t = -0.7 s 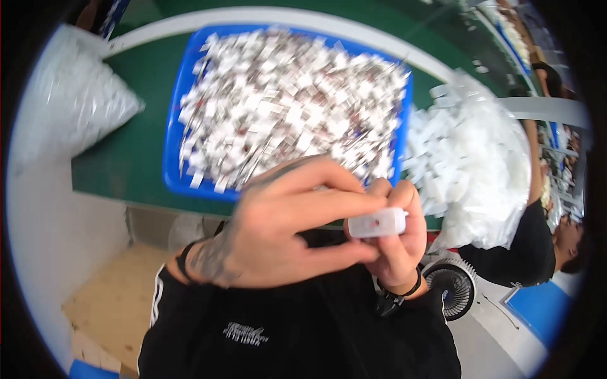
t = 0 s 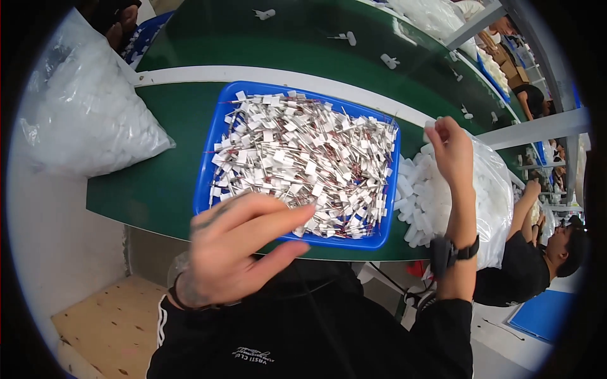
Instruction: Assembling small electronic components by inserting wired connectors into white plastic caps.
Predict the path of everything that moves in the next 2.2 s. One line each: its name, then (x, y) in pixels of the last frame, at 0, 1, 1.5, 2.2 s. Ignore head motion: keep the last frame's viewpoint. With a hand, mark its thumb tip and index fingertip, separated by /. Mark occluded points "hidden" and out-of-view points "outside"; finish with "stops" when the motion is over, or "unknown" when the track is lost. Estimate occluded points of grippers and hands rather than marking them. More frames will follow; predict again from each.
white plastic cap with inserted connector: (431, 126) (424, 138) stops
empty white plastic cap: hidden (314, 216) (319, 233) (319, 258)
wired connector with white tab: hidden (373, 215) (361, 241) (380, 234)
left hand: (297, 247)/(304, 207) (338, 222)/(345, 203) (361, 229)/(366, 219) (358, 245)/(361, 234)
right hand: (427, 134)/(433, 131) (377, 216)/(377, 211) (369, 243)/(363, 225) (381, 242)/(378, 232)

